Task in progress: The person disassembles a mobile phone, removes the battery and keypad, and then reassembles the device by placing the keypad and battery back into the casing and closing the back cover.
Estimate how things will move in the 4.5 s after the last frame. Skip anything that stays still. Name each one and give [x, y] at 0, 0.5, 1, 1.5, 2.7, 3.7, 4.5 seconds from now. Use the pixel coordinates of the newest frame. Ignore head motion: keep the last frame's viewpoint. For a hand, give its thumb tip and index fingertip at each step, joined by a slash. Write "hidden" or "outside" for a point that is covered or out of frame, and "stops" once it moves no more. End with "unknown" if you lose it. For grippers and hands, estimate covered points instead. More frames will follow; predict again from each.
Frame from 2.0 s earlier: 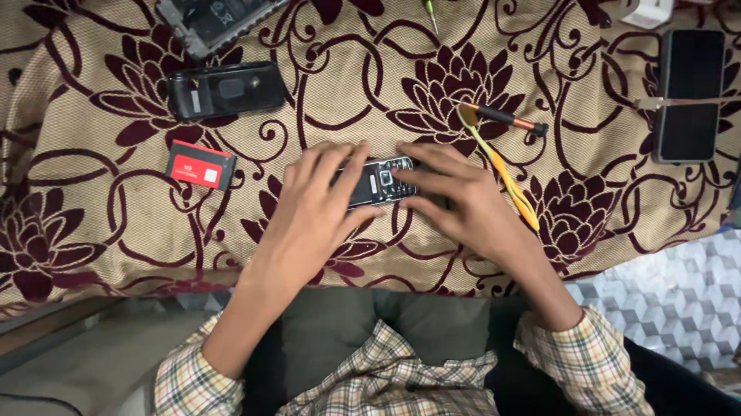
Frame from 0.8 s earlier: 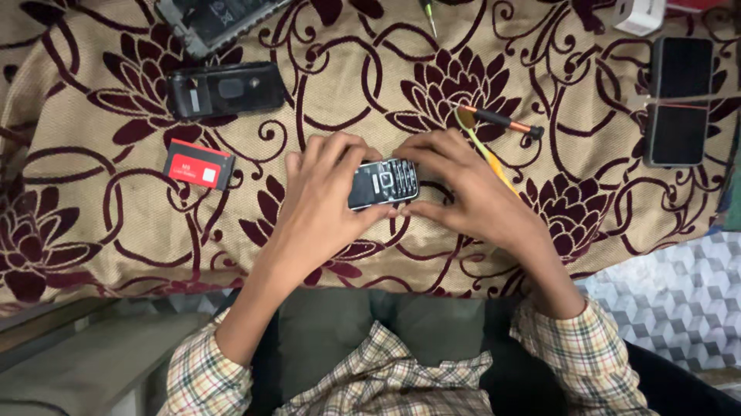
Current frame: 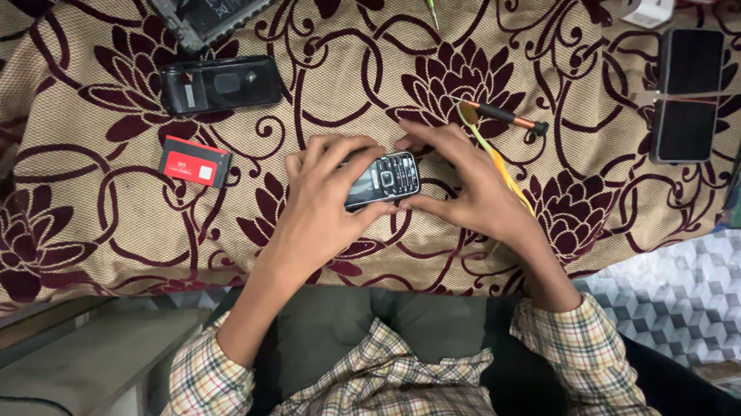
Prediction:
black keypad mobile phone: [375, 181] [382, 185] [379, 185] [381, 184] [381, 188] [382, 190] [383, 197]
left hand: [394, 216]/[379, 156] [393, 210]/[386, 156] [398, 211]/[385, 158] [400, 211]/[389, 164] [409, 211]/[391, 159] [378, 222]/[384, 164] [357, 211]/[358, 183]
right hand: [404, 214]/[404, 122] [409, 212]/[406, 153] [413, 209]/[414, 174] [417, 203]/[424, 148] [419, 199]/[416, 162] [410, 212]/[398, 181] [419, 205]/[424, 176]

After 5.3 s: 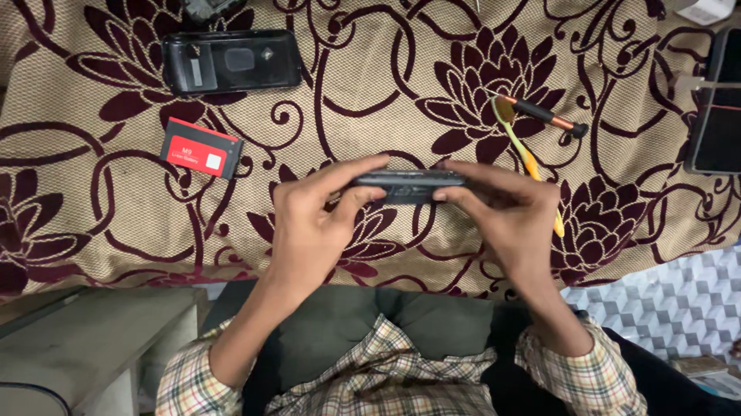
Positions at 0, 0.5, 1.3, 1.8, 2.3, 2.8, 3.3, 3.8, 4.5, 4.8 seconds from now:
black keypad mobile phone: [406, 185] [402, 179] [409, 190] [418, 194] [418, 182] [448, 194] [449, 180] [453, 178] [452, 190] [448, 188]
left hand: [366, 191]/[381, 158] [371, 181]/[375, 151] [378, 197]/[389, 178] [374, 196]/[386, 179] [393, 186]/[390, 165] [422, 201]/[441, 176] [435, 192]/[435, 165] [423, 197]/[431, 172] [422, 209]/[429, 174] [415, 189]/[422, 163]
right hand: [442, 193]/[452, 162] [454, 179]/[458, 164] [440, 197]/[436, 175] [441, 213]/[449, 165] [471, 182]/[476, 157] [461, 206]/[473, 178] [467, 185]/[477, 156] [456, 200]/[472, 153] [468, 186]/[476, 158] [466, 181]/[473, 155]

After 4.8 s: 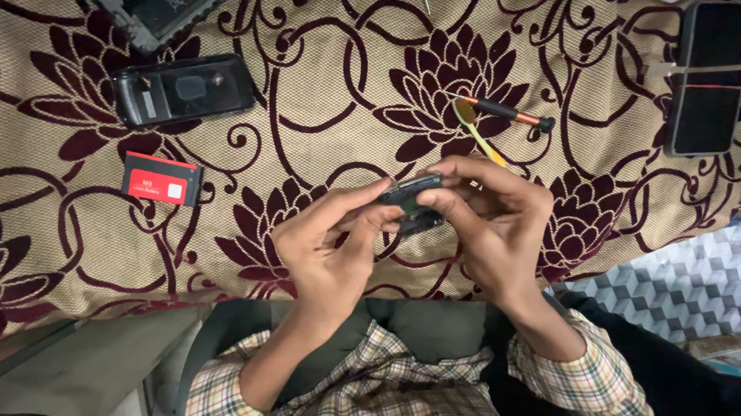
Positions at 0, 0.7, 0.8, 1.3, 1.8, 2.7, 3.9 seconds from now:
black keypad mobile phone: [412, 201] [409, 188] [411, 189] [411, 203] [410, 228] [399, 200] [416, 200]
left hand: [379, 205]/[382, 179] [353, 195]/[355, 166] [350, 205]/[353, 182] [356, 199]/[362, 175] [371, 198]/[373, 178] [327, 186]/[334, 169] [369, 210]/[367, 168]
right hand: [430, 192]/[435, 166] [430, 193]/[427, 164] [424, 201]/[423, 162] [415, 233]/[416, 185] [427, 223]/[419, 251] [453, 237]/[440, 212] [435, 200]/[433, 177]

